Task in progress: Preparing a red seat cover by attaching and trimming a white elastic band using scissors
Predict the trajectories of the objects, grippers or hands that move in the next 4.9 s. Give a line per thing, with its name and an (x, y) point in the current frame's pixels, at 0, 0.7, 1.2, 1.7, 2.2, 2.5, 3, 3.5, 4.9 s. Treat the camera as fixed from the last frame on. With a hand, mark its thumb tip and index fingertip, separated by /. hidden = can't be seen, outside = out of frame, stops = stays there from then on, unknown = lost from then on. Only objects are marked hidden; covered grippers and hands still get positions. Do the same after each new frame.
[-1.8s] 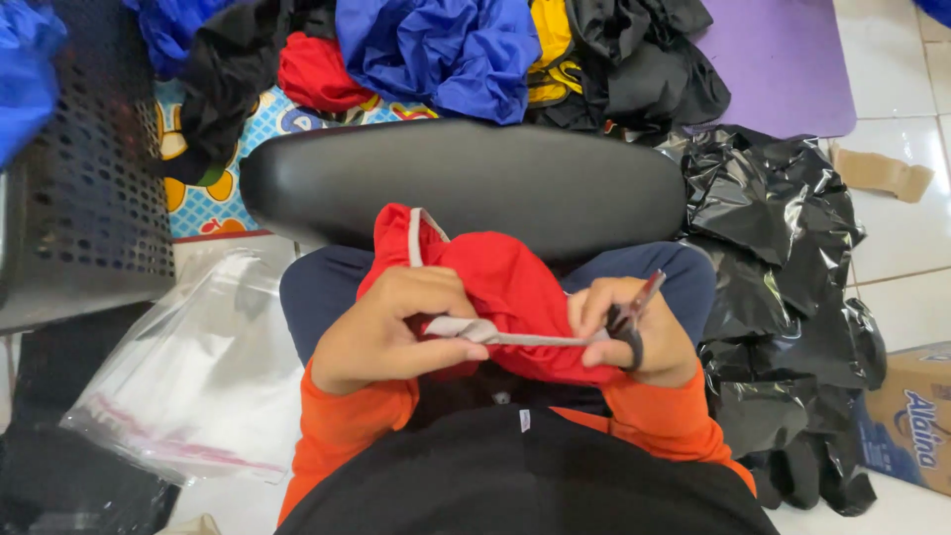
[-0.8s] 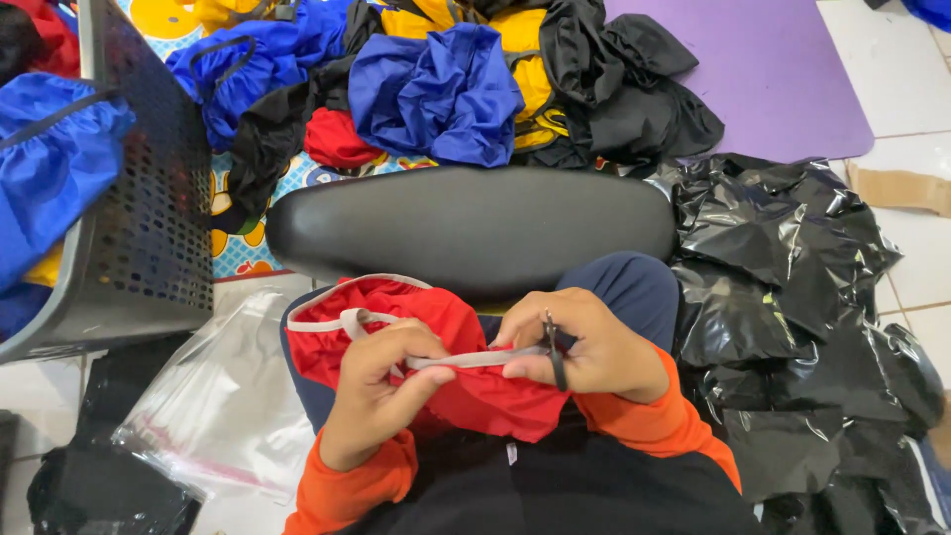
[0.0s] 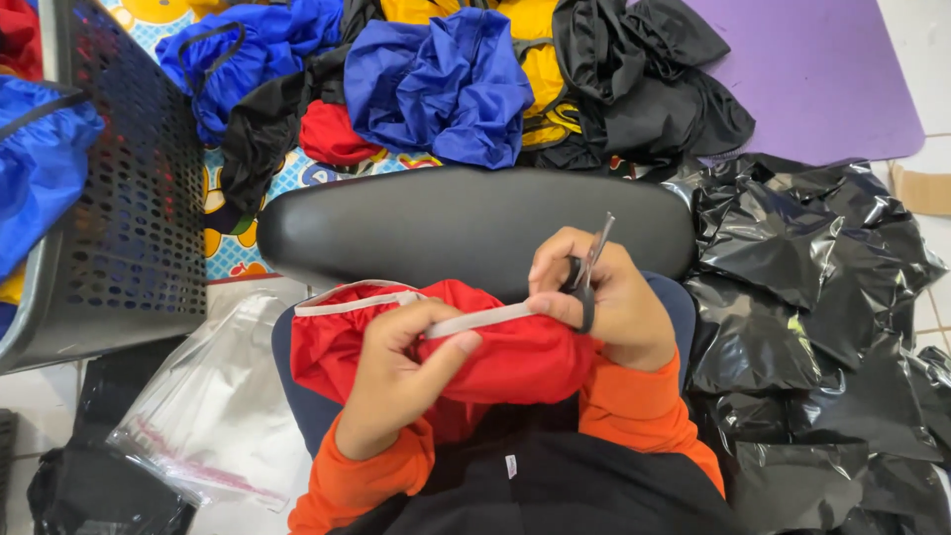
red seat cover with white elastic band: (461, 345) (465, 338) (466, 337) (468, 332) (466, 325) (458, 339) (479, 333) (481, 331) (463, 315)
black-handled scissors: (585, 275) (649, 245) (651, 247) (646, 243) (625, 231) (554, 290) (639, 255) (647, 242) (513, 302)
left hand: (466, 343)/(471, 336) (416, 309)/(417, 328) (417, 311)/(418, 330) (399, 300)/(406, 315) (403, 287)/(393, 250) (499, 337)/(489, 303) (400, 287)/(406, 301) (387, 286)/(395, 301) (423, 285)/(429, 298)
right hand: (541, 306)/(543, 280) (598, 283)/(609, 251) (596, 282)/(609, 255) (592, 275)/(607, 250) (572, 257)/(583, 230) (509, 320)/(512, 288) (587, 293)/(597, 260) (595, 273)/(615, 242) (484, 293)/(485, 279)

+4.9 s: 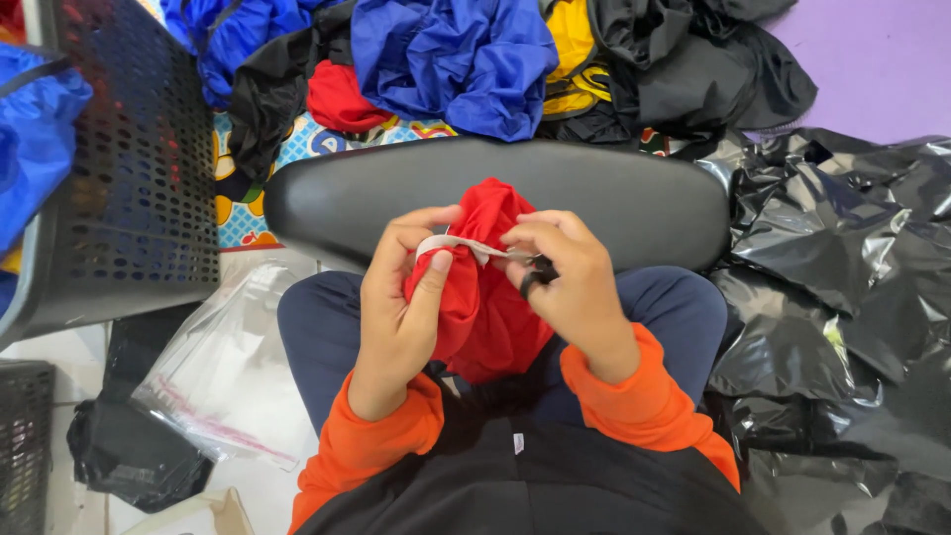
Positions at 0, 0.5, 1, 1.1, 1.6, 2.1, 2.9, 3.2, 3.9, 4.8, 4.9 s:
red seat cover with white elastic band: (483, 282) (506, 281) (510, 275) (508, 275) (488, 271) (502, 278) (501, 292) (468, 272) (457, 263) (471, 279) (478, 282)
black-handled scissors: (535, 272) (653, 234) (659, 224) (660, 225) (560, 283) (616, 254) (616, 211) (709, 218) (619, 226) (649, 272) (673, 259)
left hand: (443, 247)/(448, 261) (487, 291)/(439, 280) (502, 282)/(441, 268) (498, 280)/(441, 268) (506, 275)/(433, 277) (479, 269)/(419, 260) (486, 270)/(440, 253) (439, 242)/(389, 239) (347, 222)/(298, 284) (491, 299)/(489, 286) (461, 274)/(453, 265)
right hand: (505, 261)/(507, 246) (572, 256)/(596, 236) (577, 236)/(609, 217) (578, 232)/(610, 215) (499, 285)/(514, 243) (527, 260)/(552, 248) (563, 205)/(585, 198) (652, 230)/(652, 198) (564, 262)/(571, 203) (579, 313)/(576, 240) (603, 297)/(607, 232)

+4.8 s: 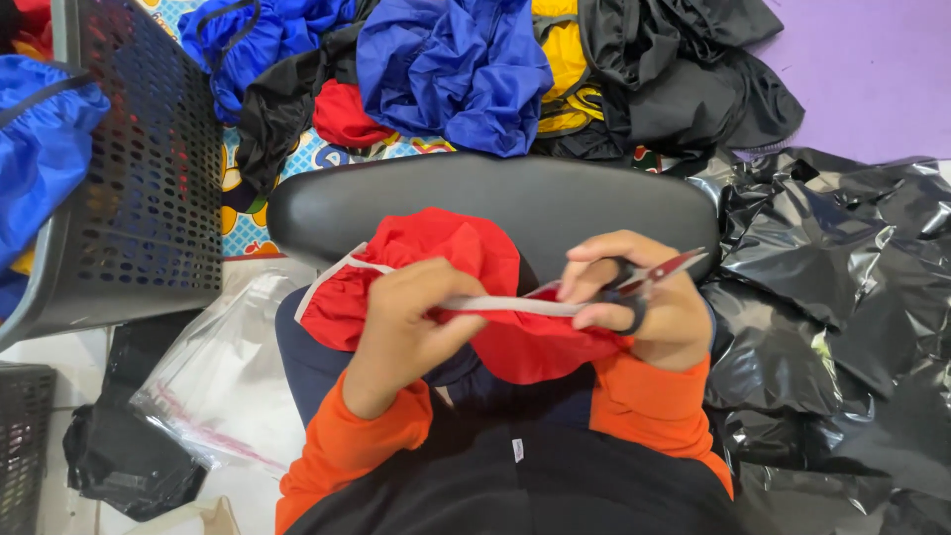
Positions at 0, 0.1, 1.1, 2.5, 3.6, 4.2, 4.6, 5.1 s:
red seat cover with white elastic band: (468, 290) (476, 292) (491, 273) (499, 283) (456, 253) (517, 252) (442, 241) (402, 244)
black-handled scissors: (642, 282) (665, 270) (732, 215) (699, 232) (644, 199) (525, 326) (578, 306) (506, 319)
left hand: (488, 309)/(486, 296) (458, 285)/(451, 276) (379, 262)/(352, 265) (381, 249)/(372, 255) (317, 206)/(314, 207) (502, 309)/(501, 292) (398, 282)/(409, 250) (359, 317)/(366, 256)
right hand: (574, 323)/(571, 252) (598, 307)/(601, 244) (673, 228)/(699, 195) (626, 268)/(638, 217) (591, 207)/(622, 164) (468, 323)/(469, 292) (490, 294)/(512, 277) (460, 295)/(478, 260)

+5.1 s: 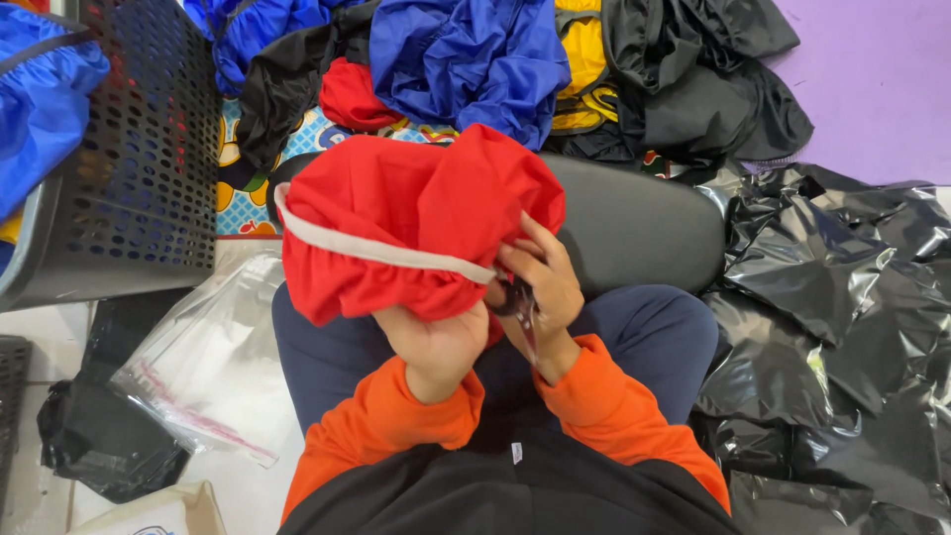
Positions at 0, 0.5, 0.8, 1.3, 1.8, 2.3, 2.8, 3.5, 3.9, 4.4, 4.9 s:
red seat cover with white elastic band: (423, 223) (466, 253) (508, 262) (513, 280) (490, 266) (509, 271) (525, 270) (546, 267) (537, 255) (486, 255) (493, 258)
black-handled scissors: (523, 309) (641, 228) (616, 274) (663, 253) (551, 267) (690, 237) (716, 229) (773, 254) (770, 268) (824, 314) (585, 337)
left hand: (372, 293)/(385, 232) (369, 236)/(366, 205) (572, 337)/(493, 233) (469, 222)/(483, 249) (409, 215)/(437, 248) (383, 201)/(416, 234) (385, 203)/(419, 236) (449, 292)/(431, 288) (514, 270)/(445, 324) (494, 313)/(452, 347) (495, 335)/(469, 347)
right hand: (479, 280)/(500, 247) (579, 227)/(597, 224) (553, 284)/(569, 267) (571, 255)/(613, 221) (499, 266)/(522, 235) (635, 249)/(648, 240) (675, 236)/(684, 228) (713, 255)/(740, 244) (696, 261)/(728, 235) (802, 372)/(749, 273) (556, 384)/(586, 350)

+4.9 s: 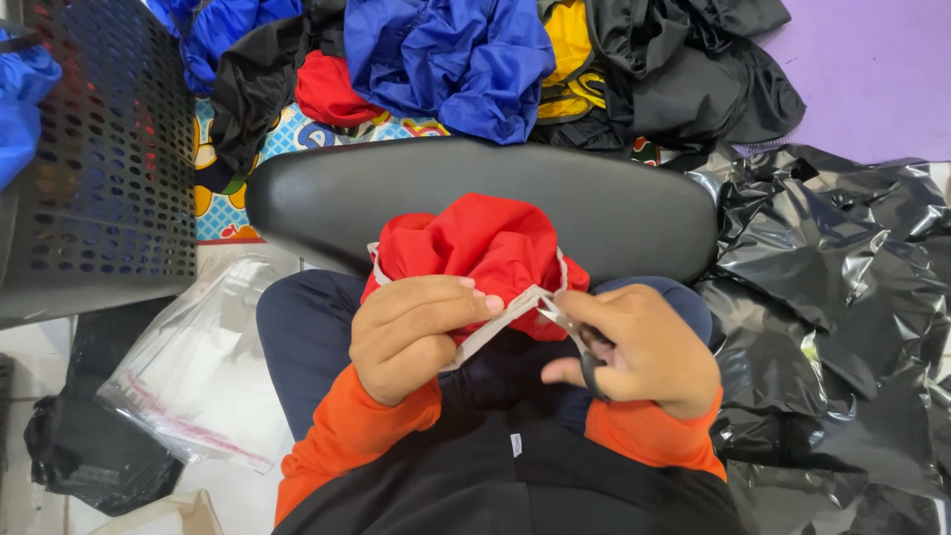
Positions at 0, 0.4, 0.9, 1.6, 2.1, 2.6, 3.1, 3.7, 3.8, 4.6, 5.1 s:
red seat cover with white elastic band: (475, 260) (469, 259) (473, 256) (473, 256) (475, 261) (507, 261) (509, 286) (473, 277) (482, 275) (479, 267) (492, 263)
black-handled scissors: (574, 333) (579, 334) (573, 331) (578, 327) (604, 317) (617, 289) (702, 237) (614, 290) (635, 278) (713, 225) (779, 256)
left hand: (481, 341)/(455, 352) (493, 329)/(479, 358) (489, 327)/(482, 355) (499, 316)/(486, 343) (494, 324)/(480, 353) (487, 271)/(428, 324) (428, 246)/(374, 269) (512, 303)/(501, 292) (489, 291)/(478, 285) (292, 223)/(310, 241) (338, 249)/(327, 248)
right hand: (547, 382)/(575, 345) (557, 363)/(557, 319) (554, 355)/(555, 316) (560, 338)/(552, 299) (554, 356)/(567, 301) (548, 329)/(553, 273) (625, 268)/(637, 235) (542, 297)/(551, 269) (557, 288)/(571, 259) (634, 225)/(668, 204) (688, 247)/(738, 225)

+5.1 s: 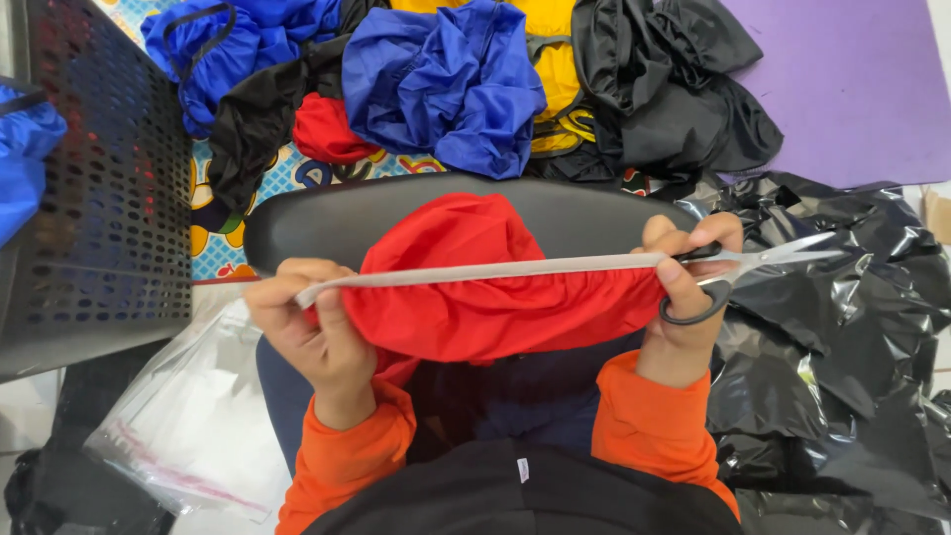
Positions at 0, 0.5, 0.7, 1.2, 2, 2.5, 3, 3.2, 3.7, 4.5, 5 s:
red seat cover with white elastic band: (475, 290) (438, 288) (453, 299) (484, 307) (508, 303) (488, 290) (510, 315) (500, 314) (514, 310) (515, 324) (517, 324)
black-handled scissors: (736, 267) (612, 299) (607, 292) (671, 274) (593, 326) (547, 304) (637, 270) (647, 268) (663, 270) (654, 272) (667, 275)
left hand: (331, 285)/(321, 285) (516, 310)/(488, 316) (461, 292)/(441, 316) (381, 267)/(360, 301) (513, 330)/(483, 251) (482, 287)/(471, 290) (449, 282)/(457, 295) (437, 282)/(438, 294) (498, 303)/(445, 289) (488, 283)/(495, 290) (492, 295)/(502, 297)
right hand: (654, 265)/(696, 242) (531, 306)/(554, 281) (547, 311)/(559, 277) (591, 304)/(613, 271) (527, 316)/(541, 297) (495, 305)/(514, 278) (567, 302)/(587, 270) (580, 298)/(601, 261) (587, 292)/(613, 259) (575, 272)/(606, 253) (583, 279)/(619, 254)

